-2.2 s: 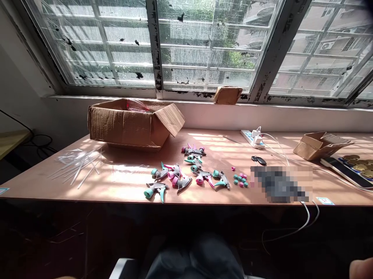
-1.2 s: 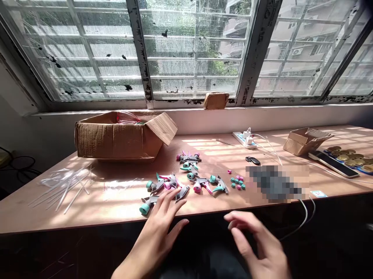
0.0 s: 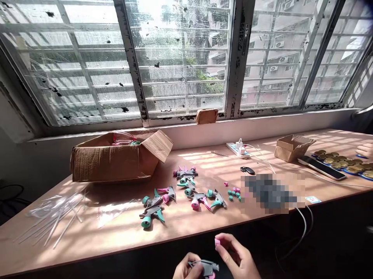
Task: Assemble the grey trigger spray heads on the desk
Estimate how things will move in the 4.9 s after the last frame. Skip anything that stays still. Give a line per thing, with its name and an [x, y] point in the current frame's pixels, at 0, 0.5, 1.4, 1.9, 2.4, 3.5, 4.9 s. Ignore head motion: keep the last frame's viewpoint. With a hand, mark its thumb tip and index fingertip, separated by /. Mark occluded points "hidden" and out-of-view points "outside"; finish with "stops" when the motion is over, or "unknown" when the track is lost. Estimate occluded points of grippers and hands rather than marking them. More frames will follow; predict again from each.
grey spray head with pink trigger: [189, 219] [199, 250] [190, 200] stops
small pink nozzle cap: [217, 243] [212, 242] [200, 196] stops
right hand: [216, 245]/[213, 244] [212, 249]/[208, 245] [200, 199]/[197, 193] [201, 203]/[200, 199] [202, 200]/[202, 205] [204, 201]/[202, 200] [203, 201]/[201, 199]

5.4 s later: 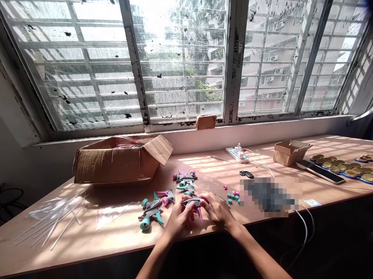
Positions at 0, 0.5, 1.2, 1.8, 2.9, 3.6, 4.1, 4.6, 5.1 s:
grey spray head with pink trigger: [194, 204] [198, 208] [194, 204] [194, 202] [195, 203] [236, 178] [230, 183] stops
small pink nozzle cap: [202, 201] [208, 208] [203, 201] [202, 201] hidden hidden hidden hidden hidden
left hand: [194, 202]/[193, 202] [199, 208]/[197, 204] [197, 204]/[193, 200] [193, 202]/[192, 199] [197, 207]/[196, 201] [200, 212]/[196, 194] [197, 210]/[201, 202] [198, 212]/[199, 207] [195, 212]/[196, 196]
right hand: [202, 202]/[199, 203] [205, 198]/[205, 209] [204, 201]/[204, 208] [202, 203]/[202, 204] [204, 200]/[205, 212] [236, 179]/[236, 186] [233, 186]/[232, 183] [227, 203]/[224, 201] [230, 191]/[225, 192]

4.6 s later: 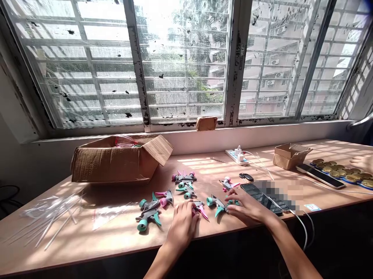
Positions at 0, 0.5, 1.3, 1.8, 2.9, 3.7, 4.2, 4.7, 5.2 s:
grey spray head with pink trigger: [199, 207] [197, 205] [197, 205] [198, 205] [193, 207] [190, 208] stops
small pink nozzle cap: [224, 190] [224, 190] [224, 190] [224, 189] [200, 201] [199, 202] stops
left hand: [197, 214]/[198, 209] [194, 215]/[195, 198] [196, 216]/[194, 197] [197, 216]/[194, 196] [192, 212]/[197, 200] [188, 212]/[195, 201] [184, 213]/[194, 202] [188, 214]/[196, 202] [189, 213]/[195, 202]
right hand: [227, 206]/[224, 203] [229, 194]/[224, 195] [229, 193]/[226, 193] [229, 191]/[224, 191] [202, 205]/[197, 202] [201, 206]/[195, 203] [200, 209]/[194, 210] [199, 209]/[193, 206] [198, 207]/[195, 205]

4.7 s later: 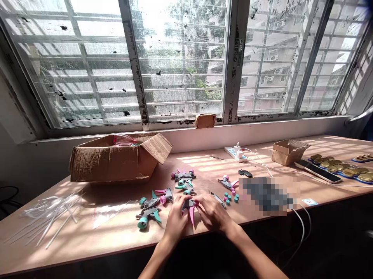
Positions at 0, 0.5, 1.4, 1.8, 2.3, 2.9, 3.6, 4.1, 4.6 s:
grey spray head with pink trigger: [189, 206] [189, 206] [191, 202] [192, 203] [191, 204] [192, 203] [191, 203] [196, 202] [206, 235]
left hand: [187, 210]/[195, 199] [188, 210]/[194, 198] [188, 206]/[191, 195] [189, 207]/[193, 195] [188, 207]/[193, 196] [190, 206]/[194, 192] [188, 207]/[193, 194] [191, 206]/[195, 191] [202, 243]/[217, 223]
right hand: [198, 205]/[192, 203] [197, 204]/[194, 202] [199, 202]/[194, 198] [199, 200]/[196, 203] [196, 203]/[196, 202] [199, 200]/[198, 204] [198, 202]/[199, 203] [203, 197]/[203, 208] [218, 233]/[218, 237]

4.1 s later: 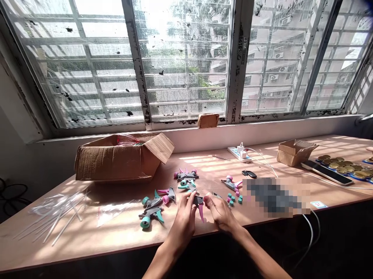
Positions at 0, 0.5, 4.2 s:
grey spray head with pink trigger: [199, 202] [210, 236] [224, 176]
left hand: [194, 206]/[198, 191] [206, 245]/[221, 224] [168, 199]/[168, 192]
right hand: [206, 197]/[206, 208] [222, 234]/[222, 238] [248, 200]/[244, 198]

